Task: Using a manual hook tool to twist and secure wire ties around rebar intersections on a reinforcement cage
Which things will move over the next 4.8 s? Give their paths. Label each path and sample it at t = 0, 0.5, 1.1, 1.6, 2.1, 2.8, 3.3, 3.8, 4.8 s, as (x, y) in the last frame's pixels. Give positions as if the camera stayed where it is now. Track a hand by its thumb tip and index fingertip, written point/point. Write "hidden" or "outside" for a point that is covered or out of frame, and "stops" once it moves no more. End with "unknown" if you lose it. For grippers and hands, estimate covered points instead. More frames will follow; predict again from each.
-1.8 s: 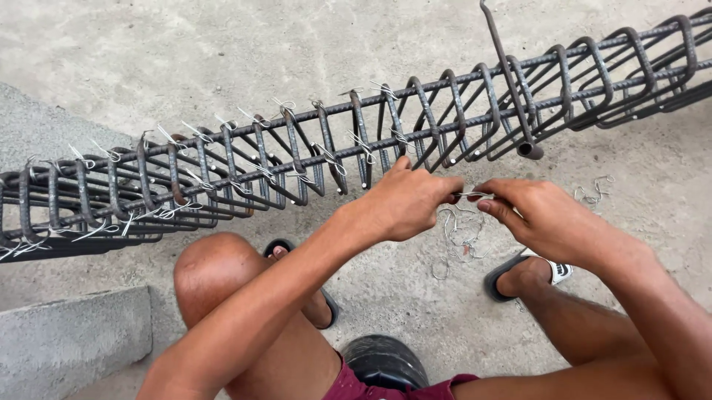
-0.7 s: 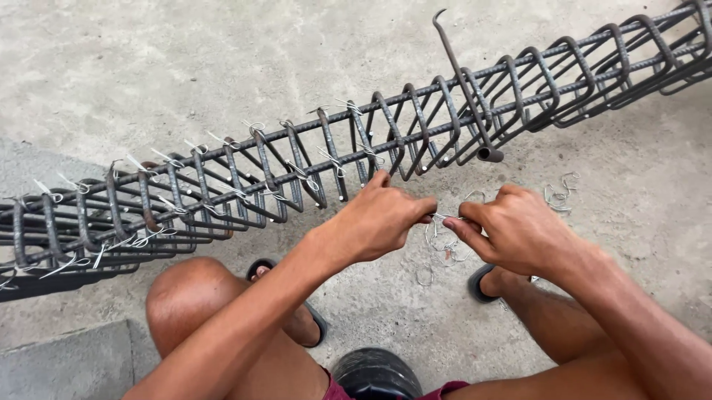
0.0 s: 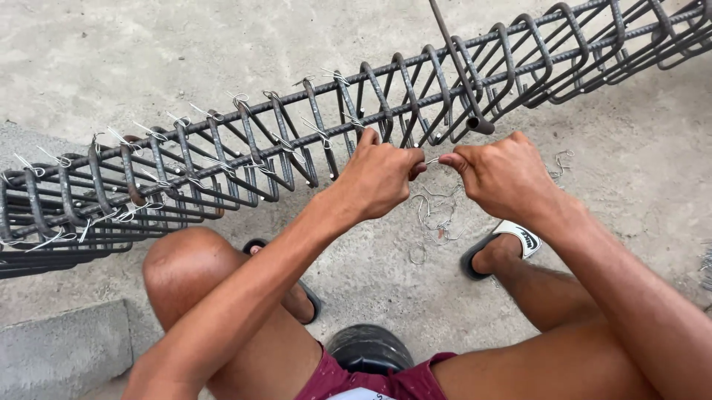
thin silver tie wire: (432, 161) (459, 146) (464, 177) (478, 168) (471, 175) (492, 119) (433, 99) (382, 86) (378, 87)
left hand: (409, 165)/(414, 179) (440, 164)/(432, 176) (464, 194)/(467, 203) (458, 201)/(444, 186) (462, 175)/(428, 186) (472, 97)/(448, 121) (342, 63)/(349, 64) (352, 63)/(347, 70) (362, 77)/(362, 82)
right hand: (444, 156)/(472, 179) (483, 144)/(487, 130) (467, 171)/(459, 177) (499, 190)/(500, 181) (484, 192)/(480, 186) (522, 146)/(516, 137) (482, 116)/(489, 112) (418, 88)/(428, 91) (410, 95)/(411, 93)

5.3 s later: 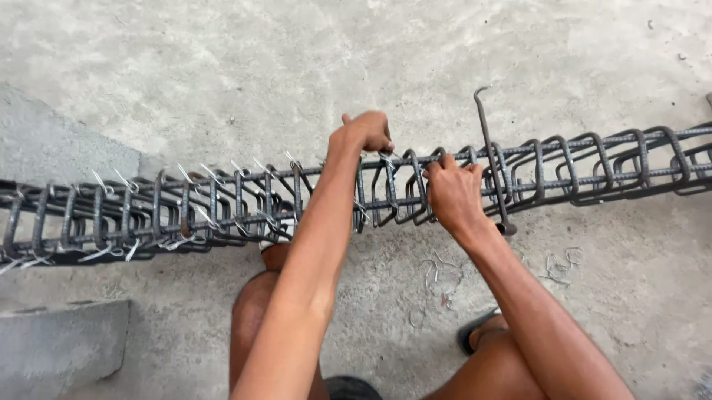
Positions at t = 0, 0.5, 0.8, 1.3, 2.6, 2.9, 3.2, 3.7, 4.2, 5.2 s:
metal hook tool with T-handle: (492, 159) (492, 159) (492, 159) (492, 159) (492, 159) (478, 159) (484, 159) (486, 168) (490, 237) (467, 217)
thin silver tie wire: (405, 162) hidden hidden hidden hidden hidden hidden hidden hidden (415, 149)
left hand: (389, 151)/(386, 152) (401, 139)/(406, 134) (400, 143)/(396, 137) (395, 139)/(388, 137) (430, 159)/(413, 153) (423, 160)/(414, 156) (415, 152)/(420, 160) (417, 149)/(417, 148) (429, 144)/(415, 141) (430, 139)/(420, 131)
right hand: (425, 171)/(431, 174) (435, 169)/(429, 166) (424, 164)/(426, 162) (423, 169)/(427, 155) (427, 162)/(424, 156) (477, 167)/(479, 162) (492, 201)/(507, 178) (508, 200)/(515, 173) (528, 273)/(531, 262) (511, 243)/(507, 244)

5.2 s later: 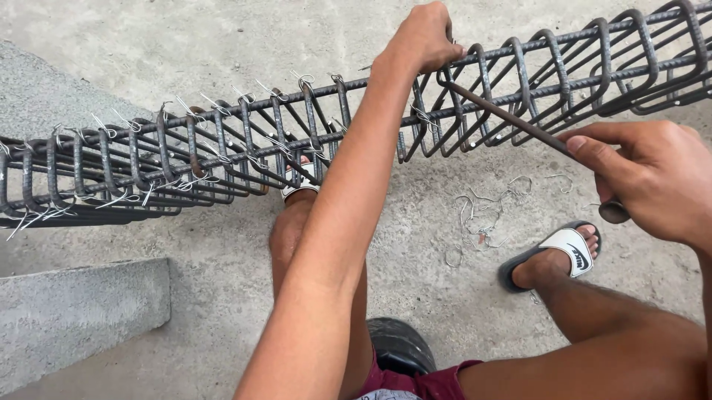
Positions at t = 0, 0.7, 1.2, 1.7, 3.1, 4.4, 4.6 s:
metal hook tool with T-handle: (521, 124) (527, 122) (530, 122) (532, 127) (493, 137) (490, 132) (488, 133)
left hand: (464, 54)/(451, 46) (465, 49)/(450, 45) (454, 45)/(443, 53) (459, 44)/(446, 62) (461, 39)/(448, 56) (465, 34)/(455, 45) (472, 41)/(456, 52)
right hand: (578, 146)/(572, 152) (589, 148)/(581, 156) (597, 160)/(583, 141) (611, 177)/(612, 181) (533, 212)/(528, 160) (517, 231)/(518, 154) (521, 236)/(513, 157)

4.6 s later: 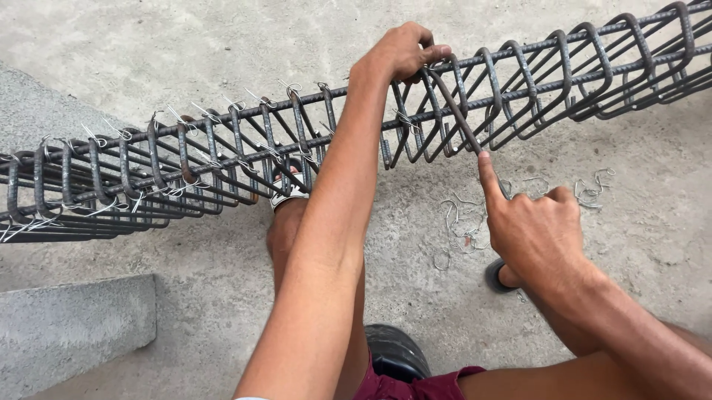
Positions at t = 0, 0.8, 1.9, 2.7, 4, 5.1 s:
metal hook tool with T-handle: (466, 130) (472, 147) (477, 142) (489, 145) (488, 116) (521, 130)
thin silver tie wire: (427, 67) hidden hidden (436, 78) hidden (422, 73)
left hand: (448, 50)/(434, 60) (418, 57)/(408, 34) (413, 51)/(417, 56) (406, 56)/(411, 61) (407, 73)/(413, 68) (414, 68)/(422, 67)
right hand: (502, 227)/(490, 152) (494, 199)/(496, 154) (505, 193)/(509, 215) (530, 178)/(521, 199) (542, 176)/(555, 163) (591, 167)/(574, 136)

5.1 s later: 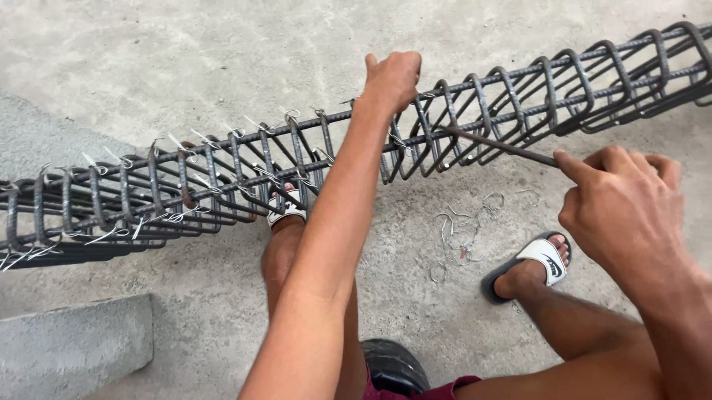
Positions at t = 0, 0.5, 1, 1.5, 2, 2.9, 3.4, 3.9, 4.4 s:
metal hook tool with T-handle: (514, 150) (550, 131) (511, 95) (484, 99) (491, 94) (473, 96) (476, 93) stops
thin silver tie wire: hidden hidden hidden hidden (448, 214) (448, 214) (453, 217) (480, 221) (505, 214)
left hand: (407, 87)/(416, 86) (448, 96)/(418, 88) (432, 93)/(414, 95) (468, 74)/(446, 77) (414, 250)/(415, 249) (429, 236)/(428, 234) (446, 230)/(443, 228) (481, 241)/(476, 241) (482, 228)/(483, 225)
right hand: (582, 187)/(565, 156) (630, 181)/(612, 155) (553, 144)/(544, 119) (491, 147)/(490, 107) (500, 125)/(487, 104) (498, 147)/(491, 129) (495, 145)/(488, 127) (559, 147)/(558, 141) (511, 224)/(499, 238)

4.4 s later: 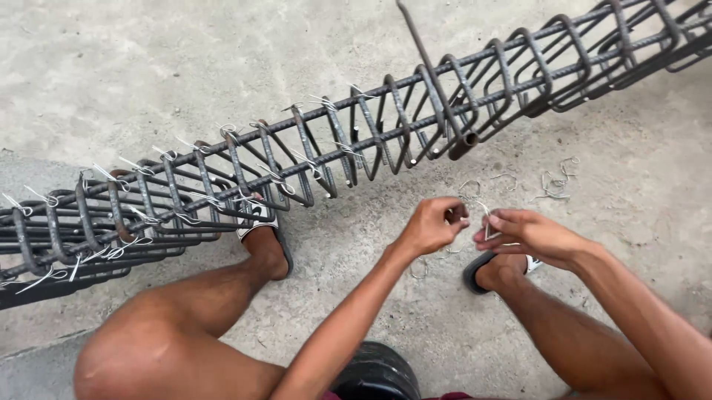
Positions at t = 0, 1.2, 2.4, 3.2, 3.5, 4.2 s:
thin silver tie wire: (483, 211) (468, 229) (446, 226) (433, 224) (445, 209) (462, 200)
left hand: (464, 225)/(465, 222) (464, 214)/(428, 241) (419, 226)/(434, 232) (438, 204)/(410, 229) (457, 193)/(452, 240) (459, 184)/(454, 231)
right hand: (494, 219)/(482, 234) (484, 226)/(502, 257) (475, 223)/(489, 246) (453, 230)/(462, 245) (454, 217)/(457, 239) (469, 204)/(487, 231)

